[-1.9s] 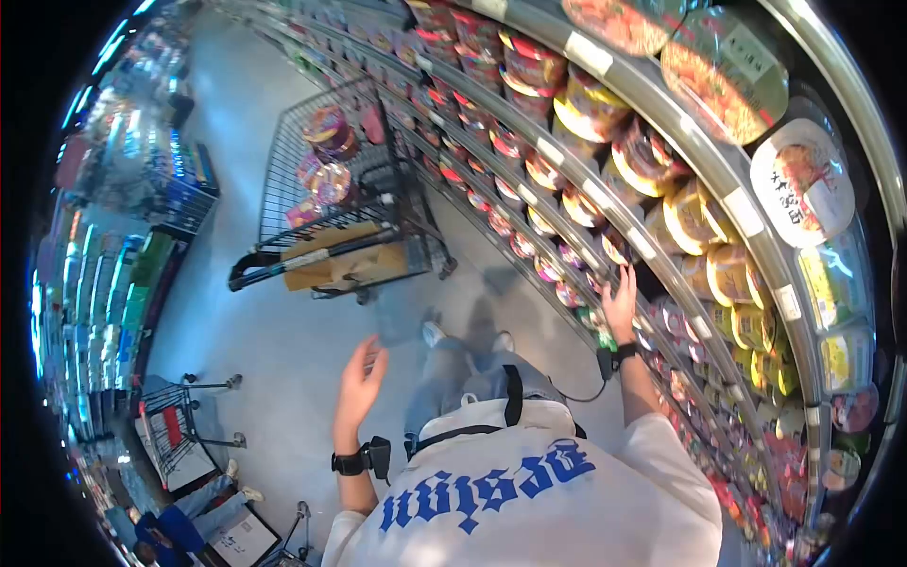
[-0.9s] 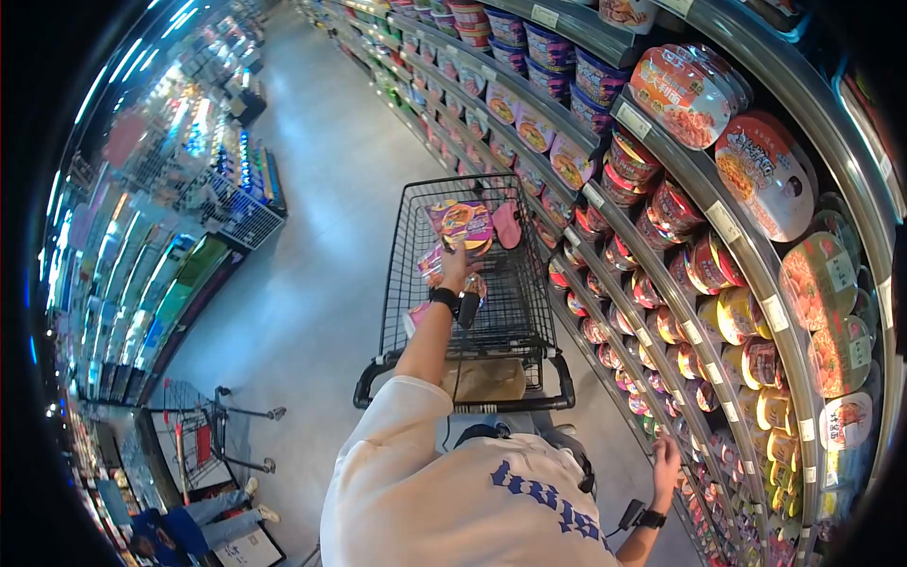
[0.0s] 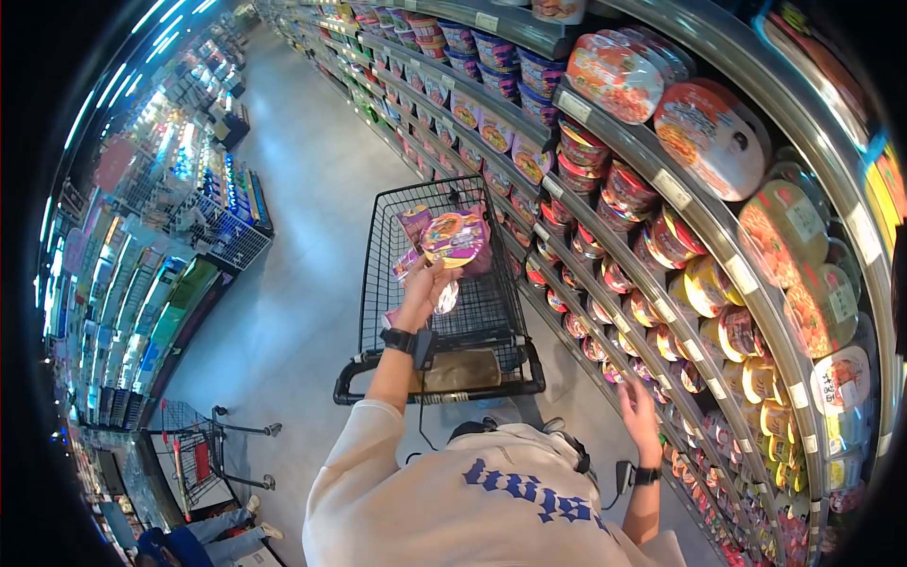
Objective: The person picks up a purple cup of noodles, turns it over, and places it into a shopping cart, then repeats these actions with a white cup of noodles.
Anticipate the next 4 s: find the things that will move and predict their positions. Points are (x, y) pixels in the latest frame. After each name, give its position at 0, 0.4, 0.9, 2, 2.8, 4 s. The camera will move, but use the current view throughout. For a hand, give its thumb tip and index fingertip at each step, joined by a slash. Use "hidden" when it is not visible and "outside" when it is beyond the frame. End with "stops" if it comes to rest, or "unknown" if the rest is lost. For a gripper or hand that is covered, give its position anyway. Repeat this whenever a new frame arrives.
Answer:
purple noodle cup: (455, 238) (618, 406) (633, 430) (648, 453) (608, 434) (571, 476)
left hand: (441, 261)/(443, 251) (565, 393)/(577, 383) (619, 411)/(621, 402) (626, 417)/(646, 425) (583, 401)/(606, 407) (560, 459)/(557, 437)
right hand: (622, 392)/(626, 377) (626, 441)/(659, 378) (667, 439)/(661, 408) (664, 473)/(678, 448) (632, 452)/(638, 427) (578, 481)/(586, 438)

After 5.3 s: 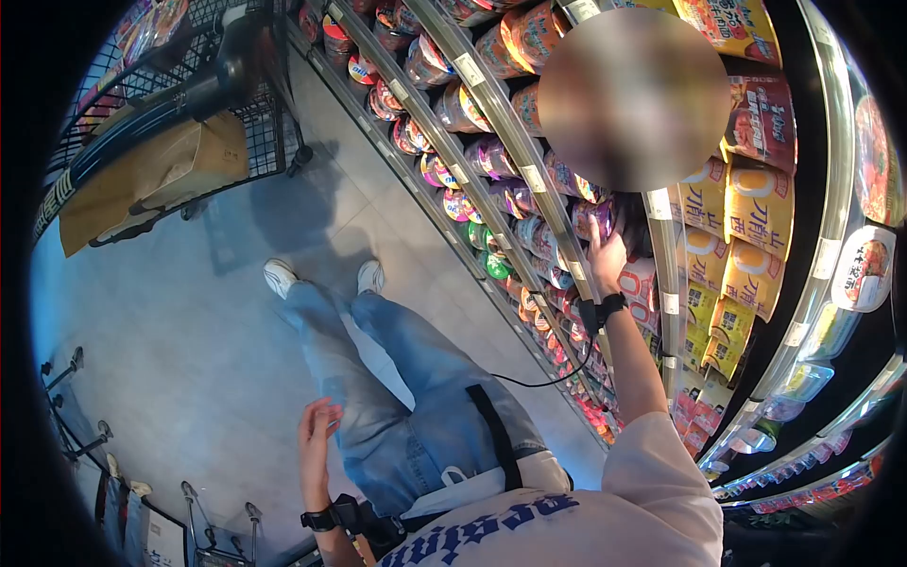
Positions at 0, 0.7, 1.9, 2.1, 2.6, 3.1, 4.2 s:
purple noodle cup: (595, 220) (617, 234) hidden hidden hidden hidden hidden
left hand: (322, 407)/(330, 400) (283, 421)/(290, 404) unknown
right hand: (590, 221)/(605, 242) (584, 268)/(609, 242) outside outside outside outside outside

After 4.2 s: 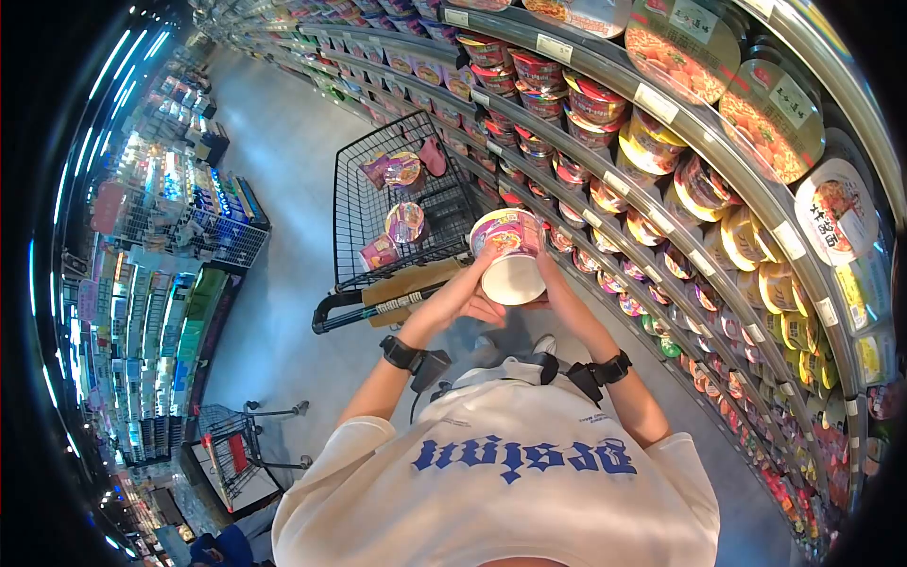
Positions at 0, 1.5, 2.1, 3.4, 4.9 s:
purple noodle cup: (509, 255) (430, 277) (478, 313) (666, 321) (703, 279)
left hand: (487, 244)/(507, 285) (433, 311)/(423, 269) (466, 342)/(451, 283) (500, 406)/(486, 386) (525, 441)/(518, 437)
right hand: (544, 253)/(528, 251) (455, 300)/(472, 272) (495, 326)/(514, 288) (662, 326)/(686, 301) (695, 289)/(728, 282)

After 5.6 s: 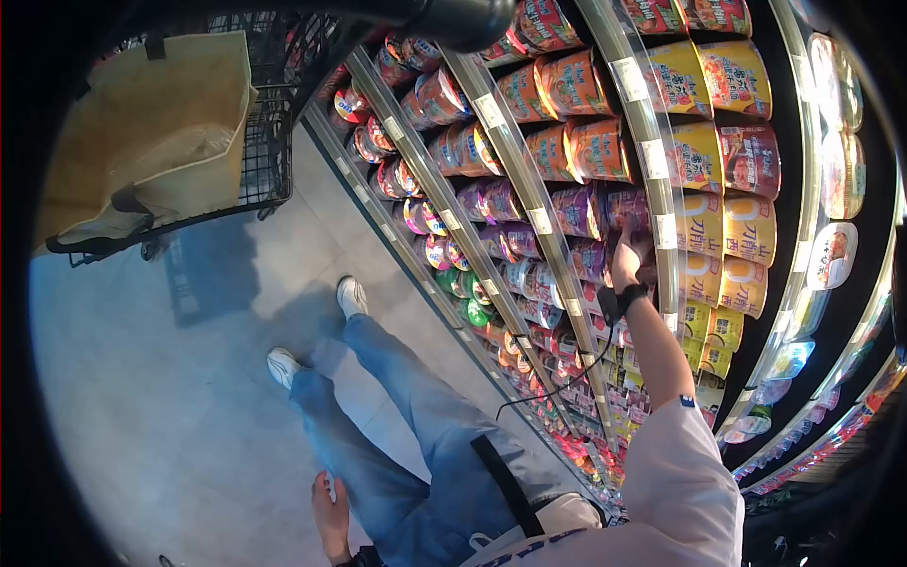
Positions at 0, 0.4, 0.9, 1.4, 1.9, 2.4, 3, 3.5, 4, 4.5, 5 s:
large purple cartoon noodle bowl: outside outside outside outside outside outside outside outside outside hidden (858, 145)
left hand: (337, 483)/(324, 474) (318, 460)/(307, 453) (323, 428)/(313, 423) (327, 428)/(315, 423) (312, 507)/(291, 494) unknown
right hand: (626, 214)/(651, 226) (632, 194)/(649, 199) (640, 182)/(633, 182) (641, 186)/(640, 186) (595, 219)/(589, 231) (592, 264)/(573, 254) (689, 150)/(657, 141) (643, 116)/(600, 117) (645, 110)/(607, 100) unknown

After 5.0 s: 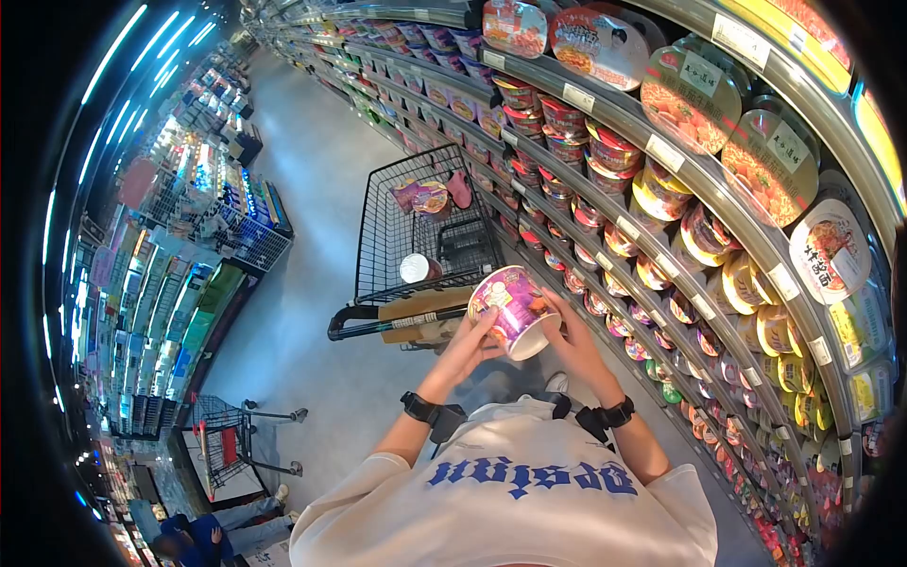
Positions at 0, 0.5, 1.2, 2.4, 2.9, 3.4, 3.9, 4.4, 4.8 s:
large purple cartoon noodle bowl: (513, 312) (438, 346) (440, 386) (603, 446) (577, 446) (572, 439) (576, 447) (578, 442) (558, 430)
left hand: (489, 307)/(498, 305) (416, 335)/(430, 330) (413, 378)/(433, 364) (581, 440)/(570, 399) (537, 433)/(573, 418) (534, 425)/(570, 422) (550, 435)/(578, 424) (533, 418)/(580, 416) (516, 407)/(564, 408)
right hand: (540, 325)/(546, 290) (462, 378)/(466, 332) (465, 427)/(469, 383) (629, 489)/(649, 464) (598, 490)/(627, 439) (606, 461)/(614, 426) (607, 472)/(613, 440) (616, 466)/(609, 447) (597, 453)/(587, 435)

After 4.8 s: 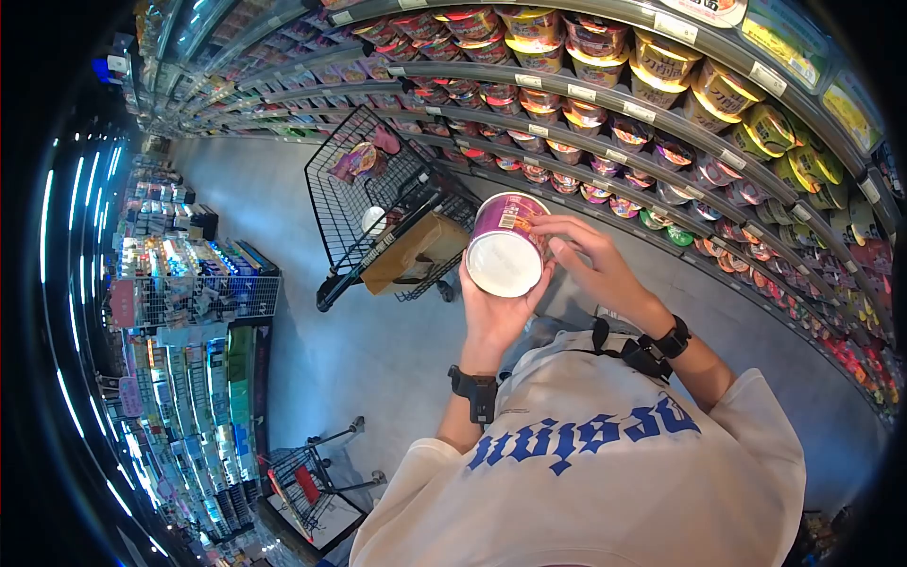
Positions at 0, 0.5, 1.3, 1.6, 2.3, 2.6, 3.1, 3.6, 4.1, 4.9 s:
large purple cartoon noodle bowl: (507, 244) (415, 256) (328, 207) (352, 169) (398, 190) stops
purple noodle cup with yellow-rimmed lid: (364, 159) (364, 159) (364, 159) (364, 159) (364, 159) (364, 159) (364, 159) (361, 160) (346, 149) (386, 156)
black shopping cart: (383, 206) (383, 206) (383, 206) (385, 209) (379, 208) (372, 208) (363, 204) (356, 197) (349, 192) (300, 179)
left hand: (467, 251)/(518, 234) (444, 286)/(388, 238) (336, 264)/(325, 258) (333, 240)/(329, 244) (340, 242)/(341, 246) (338, 243)/(340, 247) (342, 241)/(345, 245) (345, 242)/(347, 247) (346, 242)/(349, 246) (373, 161)/(338, 156)
right hand: (557, 245)/(538, 232) (458, 253)/(470, 190) (335, 195)/(336, 182) (351, 167)/(357, 153) (380, 186)/(401, 183) (381, 177)/(396, 175) (366, 154)/(362, 140) (363, 170)/(346, 149) (343, 157)/(334, 135) (370, 135)/(380, 136)

